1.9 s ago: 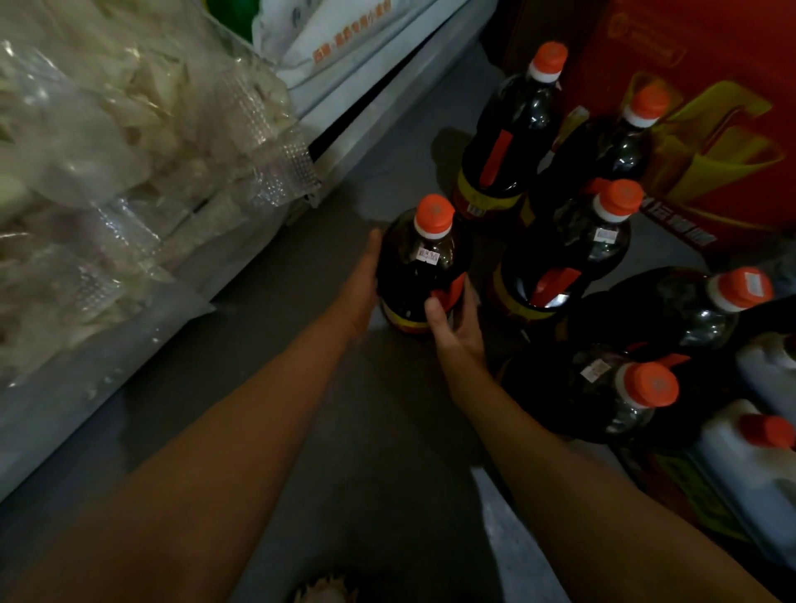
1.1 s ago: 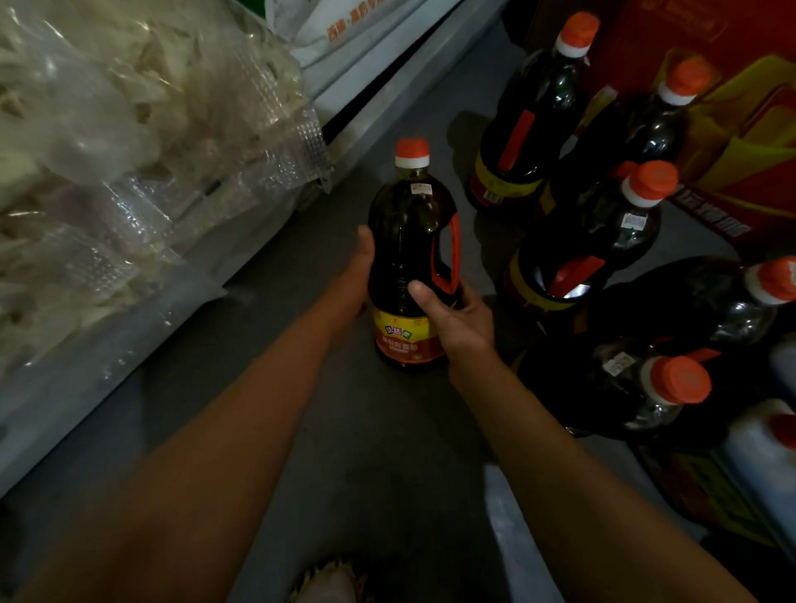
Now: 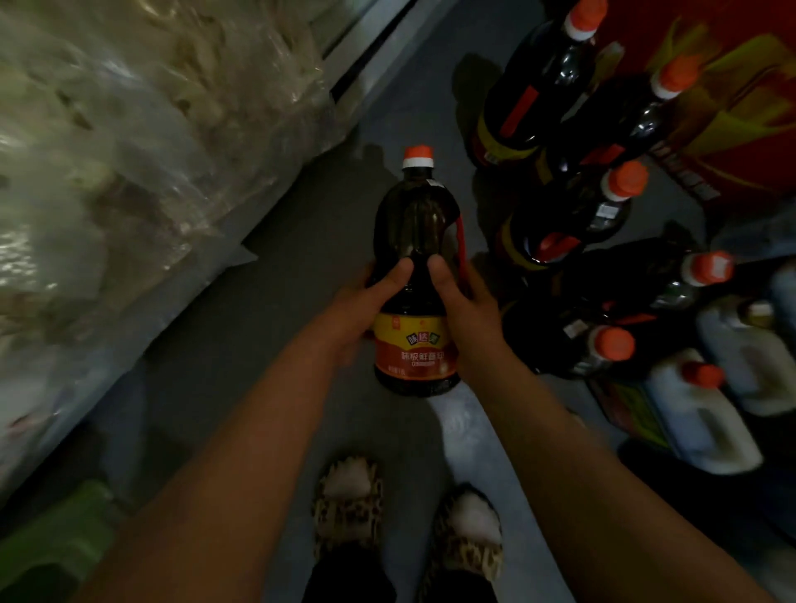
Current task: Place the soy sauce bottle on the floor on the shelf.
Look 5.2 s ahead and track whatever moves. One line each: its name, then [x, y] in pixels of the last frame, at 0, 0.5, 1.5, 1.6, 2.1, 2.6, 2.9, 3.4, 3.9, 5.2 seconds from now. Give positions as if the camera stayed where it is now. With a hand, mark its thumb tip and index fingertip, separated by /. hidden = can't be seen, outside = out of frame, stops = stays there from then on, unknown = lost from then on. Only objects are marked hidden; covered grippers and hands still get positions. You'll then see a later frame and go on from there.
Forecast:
large soy sauce bottle with red cap: [417, 280] outside hidden hidden hidden hidden hidden hidden hidden hidden

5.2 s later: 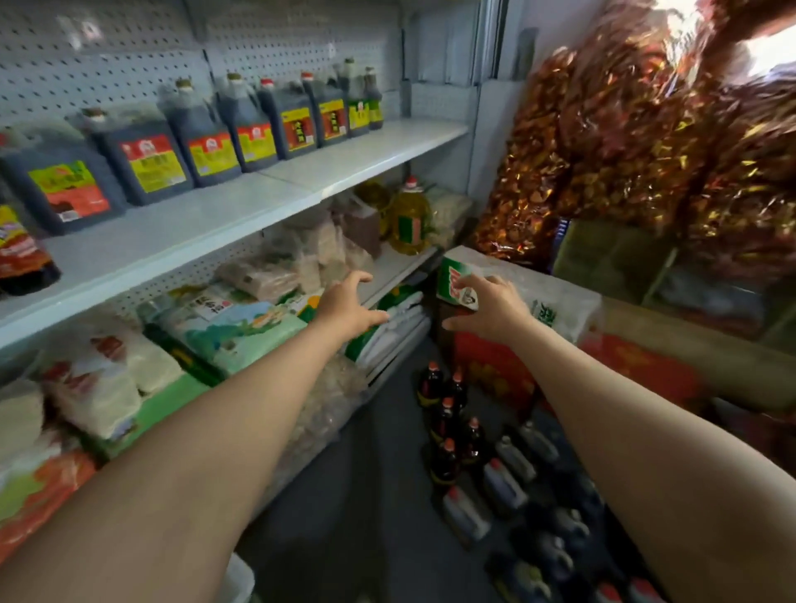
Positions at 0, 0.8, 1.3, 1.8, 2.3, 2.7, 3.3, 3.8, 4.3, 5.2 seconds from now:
large soy sauce bottle with red cap: [444, 463] [444, 463] [444, 463] [448, 460] [444, 458] [427, 458] [392, 416] [328, 359] [109, 309] outside
left hand: [390, 314]/[369, 278] [416, 379]/[408, 362] [425, 437]/[418, 427] [449, 457]/[442, 443] [446, 448]/[444, 441] [421, 440]/[420, 436] [392, 398]/[392, 397] [329, 334]/[331, 338] [66, 253]/[81, 264] outside
right hand: [445, 322]/[457, 284] [452, 395]/[473, 387] [452, 455]/[464, 464] [454, 465]/[455, 471] [447, 458]/[447, 465] [428, 441]/[433, 455] [404, 385]/[400, 403] [341, 350]/[340, 334] [149, 368]/[145, 339] outside

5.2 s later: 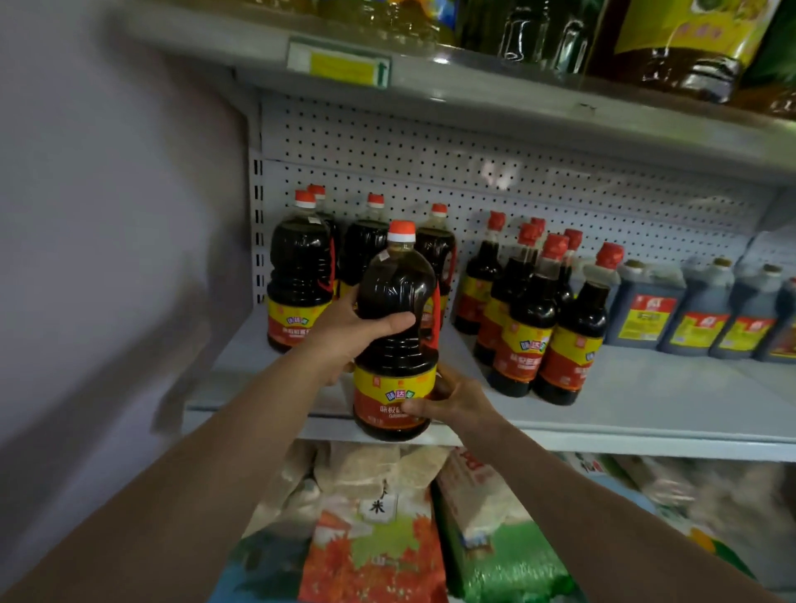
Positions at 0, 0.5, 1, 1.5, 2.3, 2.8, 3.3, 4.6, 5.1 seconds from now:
large soy sauce bottle with red cap: [397, 338] [376, 296] [374, 284] [367, 288] hidden hidden hidden hidden hidden
left hand: [414, 317]/[392, 286] [389, 281]/[370, 257] [384, 271]/[364, 250] [379, 274]/[359, 260] outside outside outside outside outside
right hand: [405, 410]/[409, 365] [370, 351]/[380, 321] [369, 342]/[379, 313] [374, 339]/[393, 324] outside outside outside outside outside

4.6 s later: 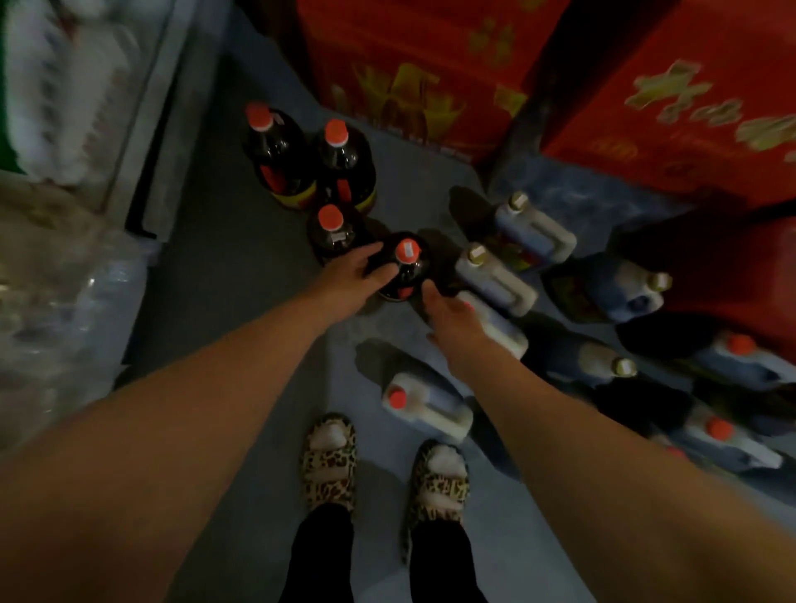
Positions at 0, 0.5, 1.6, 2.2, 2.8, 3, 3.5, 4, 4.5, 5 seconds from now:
large soy sauce bottle with red cap: [402, 266] [403, 270] [397, 263] [294, 196] hidden hidden hidden hidden hidden hidden
left hand: [393, 269]/[381, 247] [409, 245]/[401, 228] [402, 191]/[404, 196] unknown
right hand: [423, 278]/[418, 302] [412, 278]/[404, 288] [410, 223]/[402, 256] unknown

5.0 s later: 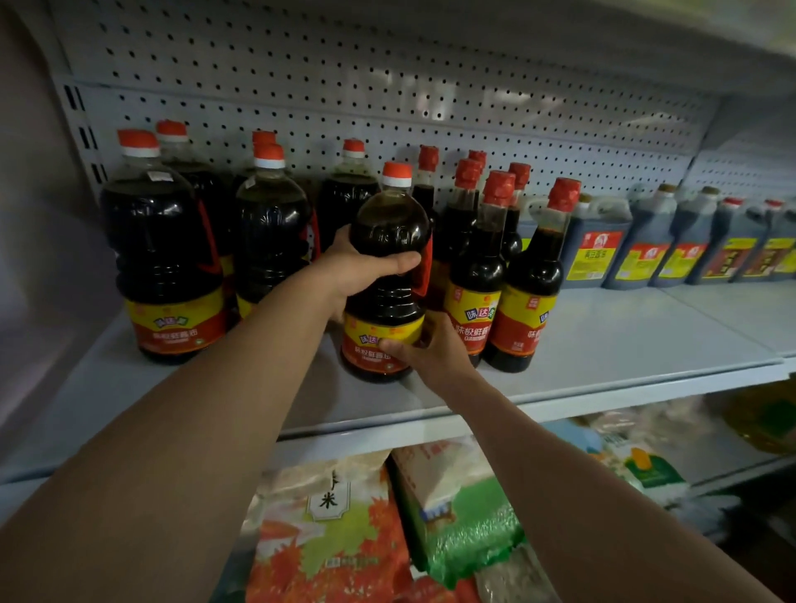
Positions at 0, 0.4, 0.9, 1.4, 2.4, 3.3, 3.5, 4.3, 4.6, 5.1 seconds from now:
large soy sauce bottle with red cap: [387, 280] [369, 261] [360, 270] [364, 249] stops
left hand: [420, 253]/[373, 224] [400, 232]/[347, 213] [391, 239]/[343, 229] [544, 367]/[484, 341] outside outside outside outside outside outside
right hand: [373, 341]/[409, 312] [364, 317]/[385, 290] [367, 321]/[384, 316] [648, 452]/[651, 421] outside outside outside outside outside outside

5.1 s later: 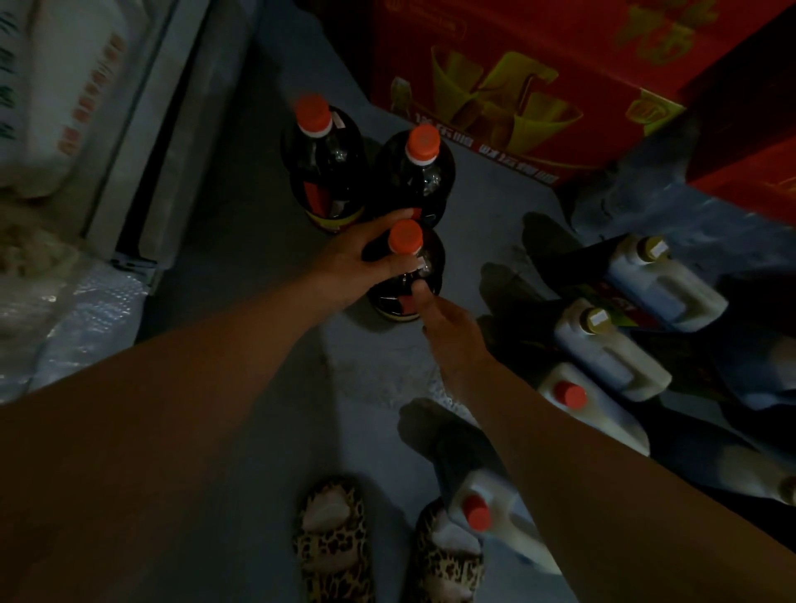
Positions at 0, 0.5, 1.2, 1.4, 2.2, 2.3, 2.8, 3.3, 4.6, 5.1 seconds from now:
large soy sauce bottle with red cap: [404, 271] [398, 337] hidden hidden hidden hidden hidden hidden hidden hidden
left hand: [413, 261]/[412, 211] [380, 269]/[380, 261] unknown
right hand: [409, 282]/[398, 292] [404, 301]/[412, 343] unknown

